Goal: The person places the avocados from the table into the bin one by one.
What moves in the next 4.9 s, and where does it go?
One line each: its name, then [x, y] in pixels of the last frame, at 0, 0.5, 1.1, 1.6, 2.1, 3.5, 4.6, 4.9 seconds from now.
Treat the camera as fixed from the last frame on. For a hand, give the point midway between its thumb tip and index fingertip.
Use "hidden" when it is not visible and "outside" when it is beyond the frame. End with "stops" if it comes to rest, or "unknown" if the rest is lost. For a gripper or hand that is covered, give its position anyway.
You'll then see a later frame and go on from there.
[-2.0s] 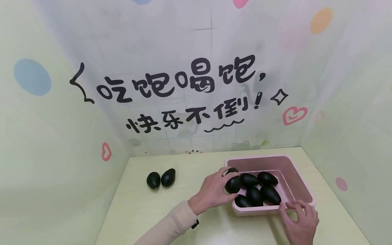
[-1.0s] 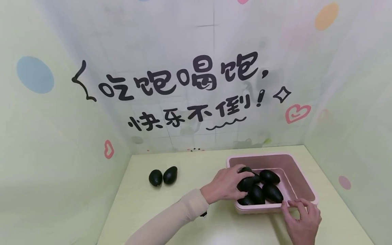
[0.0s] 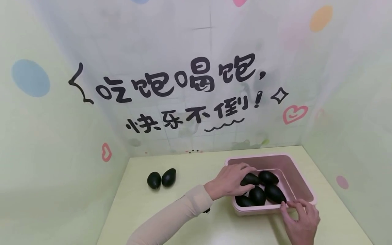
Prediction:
left hand: [249, 177] [243, 175] [235, 173] [224, 167] [221, 167] [202, 173] [191, 174] [187, 174]

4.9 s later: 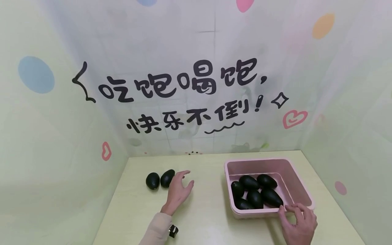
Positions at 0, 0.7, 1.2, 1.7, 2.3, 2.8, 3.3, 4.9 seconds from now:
dark green avocado: [167, 178] [167, 178] [169, 178] [169, 178] [169, 178] [170, 177] [171, 179] [178, 178]
left hand: [187, 176] [175, 173] [169, 173] [166, 175] [166, 177] [166, 176] [168, 177] [175, 175]

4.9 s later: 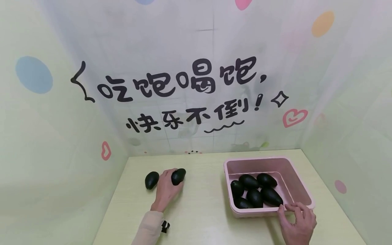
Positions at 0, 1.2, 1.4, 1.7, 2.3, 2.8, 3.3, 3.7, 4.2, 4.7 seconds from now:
dark green avocado: [178, 177] [190, 177] [191, 177] [195, 177] [199, 176] [202, 174] [206, 175] [211, 173] [219, 173] [225, 176]
left hand: [175, 175] [186, 175] [188, 175] [191, 176] [196, 176] [199, 175] [203, 175] [208, 173] [216, 172] [222, 175]

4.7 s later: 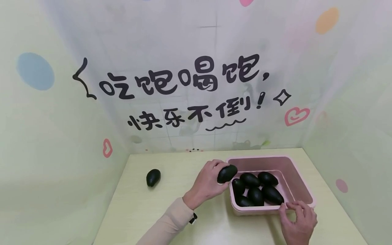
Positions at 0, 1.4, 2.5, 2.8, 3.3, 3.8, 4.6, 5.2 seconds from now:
dark green avocado: [227, 174] [239, 176] [253, 176] [255, 177] [250, 183] stops
left hand: [223, 173] [236, 175] [248, 175] [251, 175] [249, 173] [244, 172] [238, 170] [230, 172]

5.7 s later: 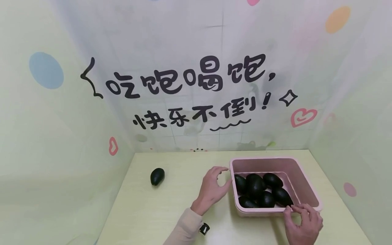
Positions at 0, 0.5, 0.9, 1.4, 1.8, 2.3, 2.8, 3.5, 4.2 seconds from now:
left hand: [224, 174] [213, 176] [208, 177] [200, 176] [195, 174] unknown

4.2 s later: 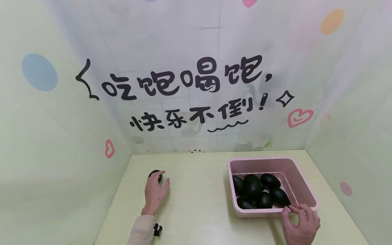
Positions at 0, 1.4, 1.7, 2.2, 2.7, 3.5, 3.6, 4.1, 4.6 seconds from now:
dark green avocado: [155, 178] [151, 180] [151, 180] [152, 181] [153, 182] [163, 185] [165, 186] [168, 185] [170, 182]
left hand: [162, 175] [149, 177] [148, 178] [148, 178] [151, 179] [161, 182] [163, 182] [167, 182] [168, 180]

